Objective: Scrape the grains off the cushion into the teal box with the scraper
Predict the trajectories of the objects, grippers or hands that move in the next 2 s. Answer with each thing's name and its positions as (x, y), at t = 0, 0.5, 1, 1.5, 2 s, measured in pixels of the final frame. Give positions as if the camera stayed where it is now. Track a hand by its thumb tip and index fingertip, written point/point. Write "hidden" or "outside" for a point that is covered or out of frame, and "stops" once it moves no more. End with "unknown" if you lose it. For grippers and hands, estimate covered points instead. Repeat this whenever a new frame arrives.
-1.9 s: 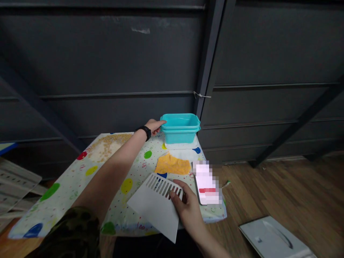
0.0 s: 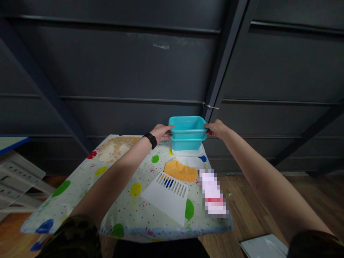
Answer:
teal plastic box: (188, 126) (187, 113) (167, 123) (153, 144) (121, 169)
left hand: (175, 126)/(174, 127) (168, 114)/(165, 120) (139, 127)/(139, 132) unknown
right hand: (201, 128)/(204, 125) (204, 118)/(210, 116) (193, 122)/(195, 131) (175, 142)/(173, 138) (145, 170)/(150, 155)

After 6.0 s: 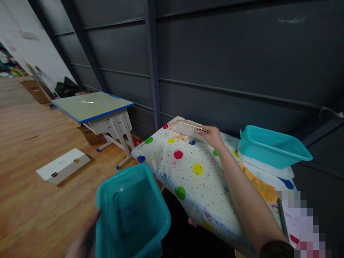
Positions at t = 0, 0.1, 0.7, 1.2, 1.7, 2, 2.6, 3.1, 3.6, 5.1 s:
white slotted scraper: (187, 130) (187, 132) (185, 138) (187, 138) (186, 140) (183, 142) (184, 151) (185, 153) (182, 158) (195, 159)
teal plastic box: (132, 213) (135, 214) (143, 216) (143, 206) (141, 202) (146, 202) (149, 203) (150, 202) (151, 203) (148, 208)
tan grains: (182, 137) (182, 137) (184, 141) (184, 141) (182, 145) (180, 147) (183, 154) (184, 158) (181, 163) (179, 168)
left hand: (110, 214)/(108, 204) (110, 212)/(109, 202) (119, 213)/(121, 204) (124, 205)/(126, 196) (124, 200)/(123, 193) (128, 201)/(127, 193) (132, 200)/(129, 194) (133, 201)/(131, 195) (134, 201)/(131, 195) (130, 208)/(133, 201)
right hand: (196, 131)/(194, 130) (195, 132)/(193, 132) (195, 140)/(192, 139) (197, 143)/(193, 140) (194, 144)/(191, 142) (190, 145)/(187, 143) (193, 154)/(188, 152) (196, 157)/(191, 155) (192, 161)/(186, 158) (199, 155)/(204, 157)

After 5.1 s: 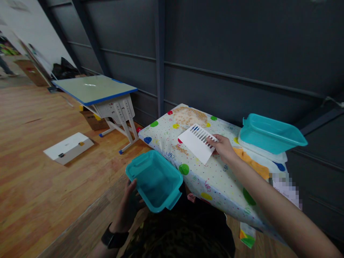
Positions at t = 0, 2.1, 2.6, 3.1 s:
white slotted scraper: (198, 142) (191, 124) stops
teal plastic box: (154, 181) hidden (161, 180) (161, 180)
tan grains: (182, 150) hidden (168, 175) (167, 175)
right hand: (202, 138)/(207, 140) (202, 127)/(200, 125) (201, 128)/(199, 127) (202, 130)/(200, 128)

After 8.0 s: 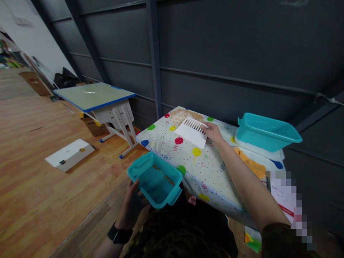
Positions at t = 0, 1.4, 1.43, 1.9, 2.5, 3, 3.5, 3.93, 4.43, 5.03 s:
white slotted scraper: (192, 132) (180, 149) (179, 151) (205, 129) (184, 130) (171, 132) (185, 131) (177, 126) (175, 132) (160, 123)
right hand: (199, 125)/(199, 126) (185, 141)/(187, 142) (184, 143)/(186, 144) (209, 126)/(211, 123) (188, 134)/(188, 130) (177, 129)/(177, 125) (191, 128)/(193, 126) (182, 124)/(185, 122) (181, 126)/(182, 120) (164, 118)/(166, 113)

